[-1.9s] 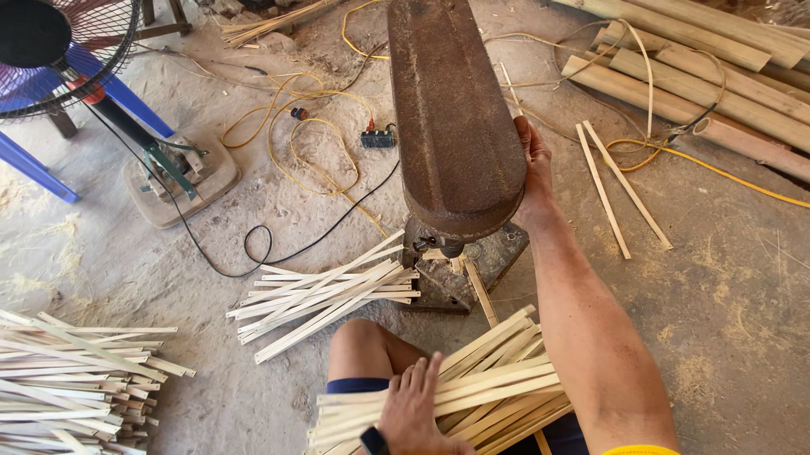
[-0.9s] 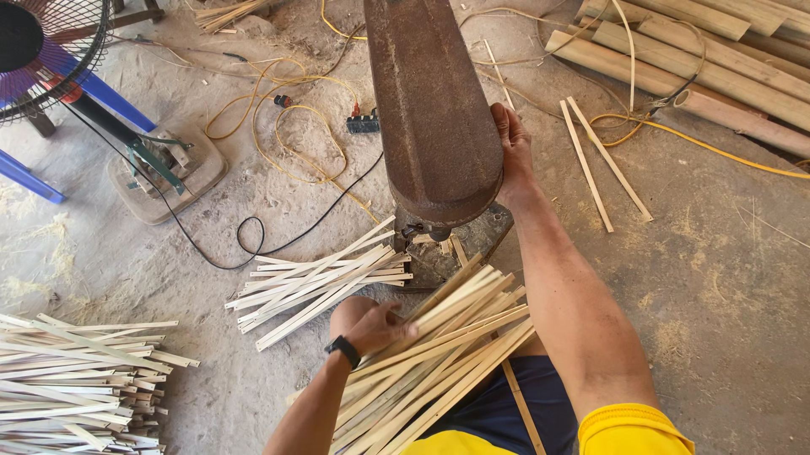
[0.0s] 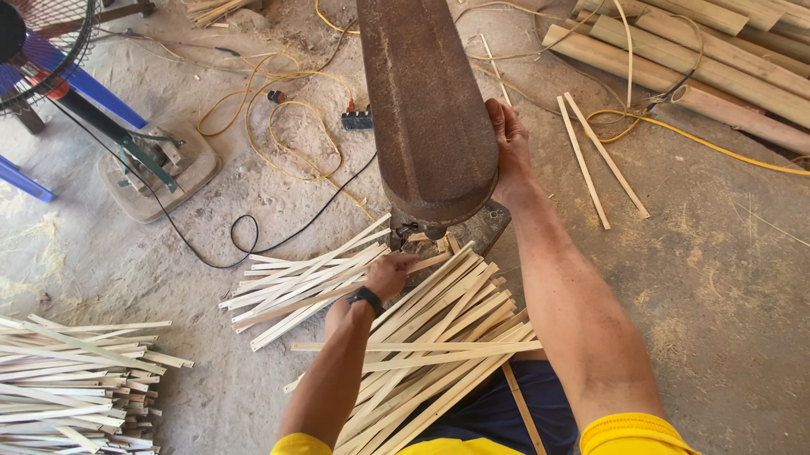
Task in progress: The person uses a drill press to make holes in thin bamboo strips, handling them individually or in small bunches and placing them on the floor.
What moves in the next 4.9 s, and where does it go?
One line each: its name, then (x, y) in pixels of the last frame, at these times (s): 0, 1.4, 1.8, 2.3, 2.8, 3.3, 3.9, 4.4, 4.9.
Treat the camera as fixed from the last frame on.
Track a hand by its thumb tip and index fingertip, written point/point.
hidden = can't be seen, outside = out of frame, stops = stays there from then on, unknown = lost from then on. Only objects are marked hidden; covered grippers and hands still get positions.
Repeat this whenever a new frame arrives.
drill press feed lever with black knob: (495, 114) (505, 153) (507, 175) (510, 184) (495, 126) (494, 125) (492, 126) (490, 129) (502, 157)
thin bamboo strip: (344, 293) (337, 279) (337, 280) (336, 281) (337, 280) hidden hidden hidden hidden
thin bamboo strip: hidden hidden hidden hidden hidden (381, 302) (333, 286) stops
left hand: (407, 265)/(414, 261) (405, 254)/(405, 251) (406, 253)/(405, 250) (406, 254)/(404, 251) (405, 255)/(403, 253) (423, 271)/(424, 269) (395, 262)/(396, 257) (400, 257)/(401, 252) (401, 256)/(402, 253)
right hand: (493, 103)/(475, 103) (505, 152)/(486, 152) (506, 174)/(492, 176) (511, 184)/(498, 188) (492, 122)/(472, 128) (491, 121)/(470, 125) (490, 123)/(470, 126) (490, 125)/(470, 130) (500, 157)/(483, 154)

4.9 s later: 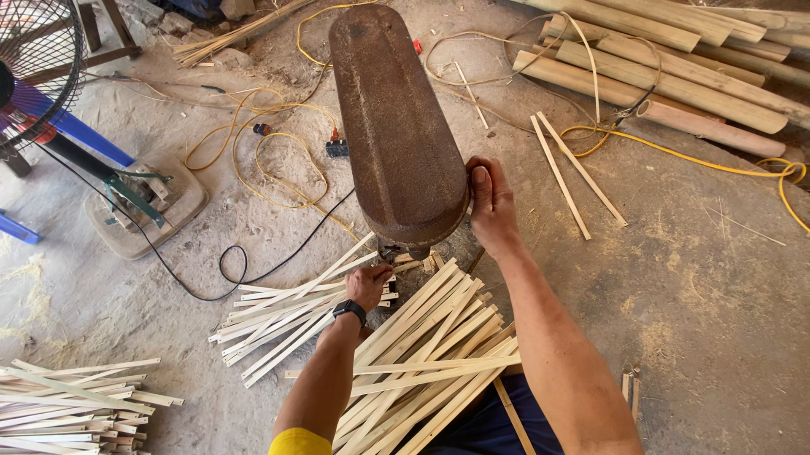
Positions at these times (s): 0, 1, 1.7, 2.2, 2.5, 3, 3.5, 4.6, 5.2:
drill press feed lever with black knob: (477, 172) (485, 202) (468, 152) (470, 151) (468, 153) (468, 153) (467, 154) (481, 191) (484, 205)
thin bamboo strip: (324, 302) (324, 302) (302, 300) hidden hidden hidden hidden hidden hidden
thin bamboo strip: hidden hidden hidden (364, 311) (328, 307) stops
left hand: (390, 271)/(391, 268) (390, 271)/(392, 270) (362, 277)/(360, 271) (399, 286)/(403, 277) (378, 282)/(377, 276) (378, 278)/(379, 271) (380, 277)/(380, 270) (389, 273)/(385, 270) (389, 273)/(386, 270)
right hand: (475, 173)/(459, 170) (486, 204)/(473, 205) (466, 151)/(450, 154) (465, 150)/(450, 153) (466, 152)/(450, 155) (464, 153)/(450, 156) (464, 154)/(450, 156) (479, 194)/(465, 191) (482, 207)/(471, 205)

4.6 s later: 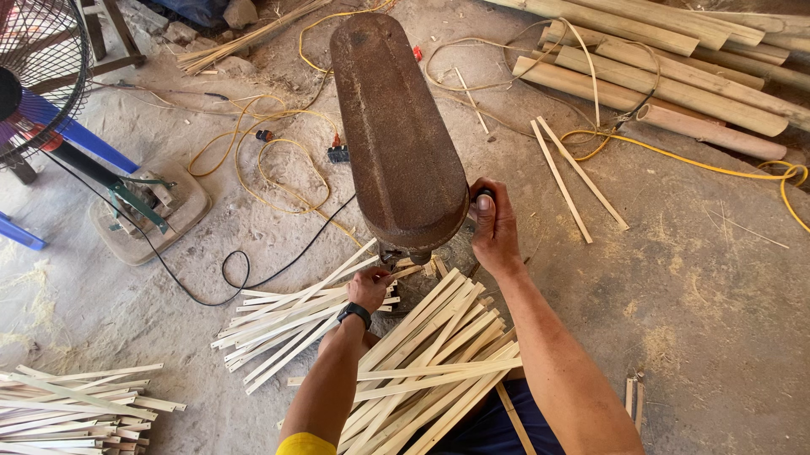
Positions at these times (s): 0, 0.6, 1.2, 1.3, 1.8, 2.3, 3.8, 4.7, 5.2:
drill press feed lever with black knob: (482, 195) (485, 209) (468, 157) (468, 158) (464, 150) (467, 153) (475, 173) (487, 209) (477, 189)
thin bamboo strip: (327, 308) (328, 309) (328, 312) (329, 313) (306, 302) hidden hidden hidden hidden
thin bamboo strip: hidden hidden hidden hidden hidden (379, 344) (327, 305) stops
left hand: (392, 277)/(388, 275) (391, 277)/(389, 274) (384, 282)/(383, 277) (384, 282)/(383, 278) (362, 287)/(357, 276) (425, 317)/(423, 316) (388, 276)/(387, 272) (394, 276)/(389, 274) (395, 276)/(390, 274)
right hand: (481, 198)/(467, 195) (484, 210)/(472, 209) (464, 157)/(450, 161) (462, 156)/(448, 162) (459, 145)/(446, 154) (462, 147)/(449, 156) (472, 174)/(458, 171) (483, 214)/(479, 202) (479, 186)/(466, 185)

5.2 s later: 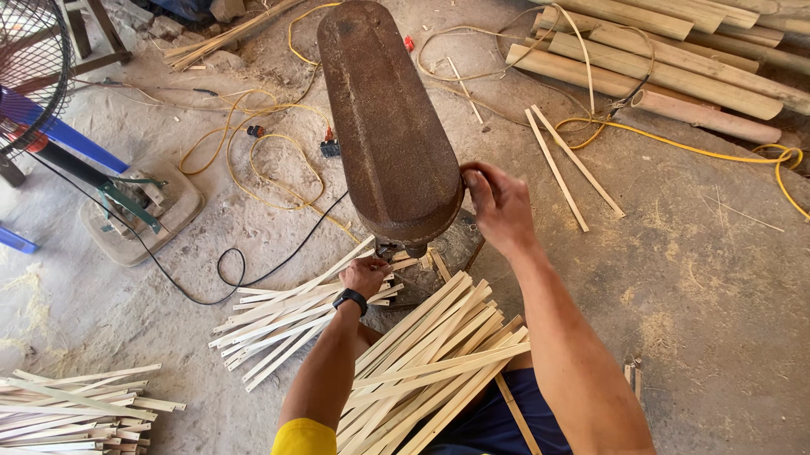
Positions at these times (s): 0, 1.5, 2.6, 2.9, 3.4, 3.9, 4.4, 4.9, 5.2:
drill press feed lever with black knob: (471, 177) (462, 145) (462, 148) (469, 167) (479, 197) (459, 142) stops
thin bamboo strip: hidden (336, 317) (325, 302) (325, 302) (325, 302) (325, 305) hidden hidden hidden
thin bamboo strip: hidden hidden hidden hidden hidden hidden hidden (348, 333) (329, 309)
left hand: (391, 268)/(386, 267) (393, 284)/(396, 276) (387, 268)/(387, 261) (388, 268)/(388, 262) (388, 267)/(388, 263) (385, 271)/(386, 265) (388, 278)/(388, 272) (396, 288)/(402, 278) (384, 274)/(387, 269)
right hand: (473, 174)/(460, 174) (457, 139)/(447, 152) (458, 144)/(447, 155) (465, 169)/(455, 167) (474, 202)/(464, 197) (457, 137)/(443, 151) (455, 137)/(444, 144) (455, 141)/(446, 150) (454, 144)/(445, 152)

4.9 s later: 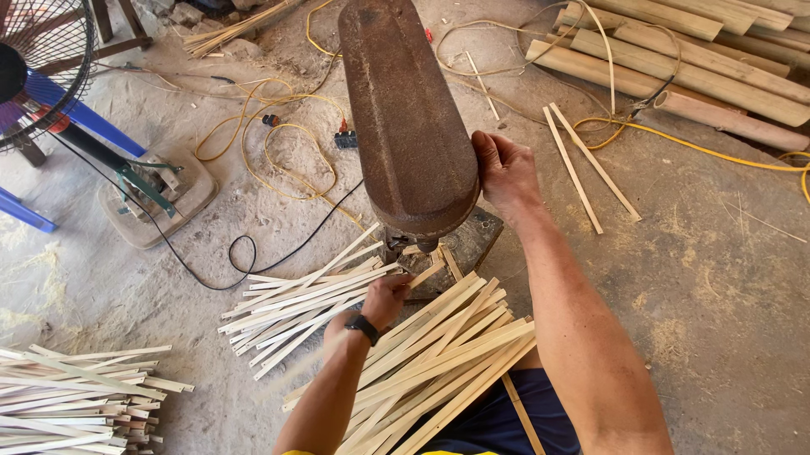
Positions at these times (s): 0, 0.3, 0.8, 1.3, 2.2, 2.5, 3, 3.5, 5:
drill press feed lever with black knob: (481, 143) (479, 145) (479, 145) (487, 174) (497, 202) (488, 161) (480, 148) (485, 152) (485, 169)
thin bamboo strip: (357, 329) (339, 303) (336, 294) (337, 295) (337, 297) (337, 297) hidden hidden hidden
thin bamboo strip: hidden hidden hidden hidden hidden hidden hidden (353, 306) (332, 292)
left hand: (407, 285)/(412, 275) (394, 271)/(398, 265) (402, 268)/(399, 262) (403, 267)/(401, 263) (404, 268)/(403, 264) (404, 268)/(403, 264) (397, 277)/(397, 274) (407, 281)/(413, 277) (394, 265)/(397, 262)
right hand: (475, 139)/(464, 147) (474, 141)/(463, 150) (475, 142)/(463, 155) (485, 174)/(474, 172) (492, 205)/(481, 200) (484, 156)/(471, 170) (474, 146)/(463, 159) (480, 150)/(470, 156) (481, 167)/(472, 171)

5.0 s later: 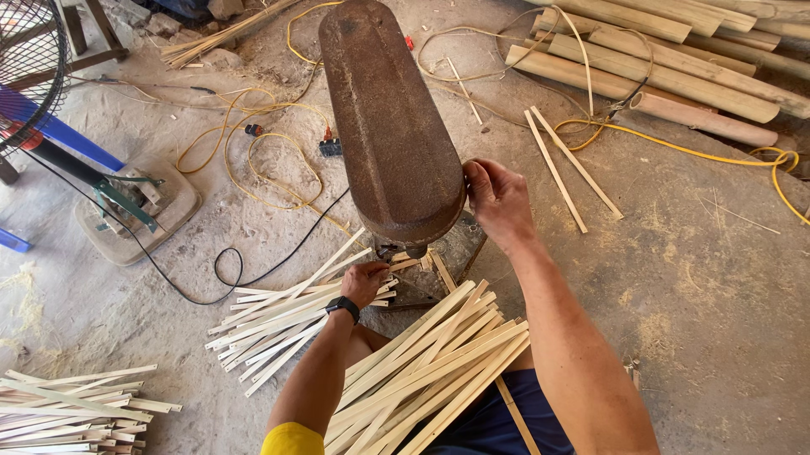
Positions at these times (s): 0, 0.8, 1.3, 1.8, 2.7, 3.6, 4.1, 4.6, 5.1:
drill press feed lever with black knob: (472, 172) (477, 187) (465, 141) (465, 144) (462, 147) (462, 150) (472, 172) (477, 192) (463, 149)
thin bamboo strip: hidden hidden hidden (375, 347) (336, 330) (322, 302) stops
left hand: (386, 270)/(388, 266) (388, 270)/(388, 267) (371, 277)/(372, 271) (430, 308)/(429, 307) (397, 289)/(398, 282) (390, 270)/(382, 271) stops
right hand: (468, 170)/(459, 174) (474, 190)/(463, 186) (460, 137)/(451, 149) (459, 140)/(449, 149) (457, 145)/(449, 150) (458, 147)/(449, 152) (469, 174)/(459, 175) (473, 198)/(465, 191) (459, 145)/(447, 167)

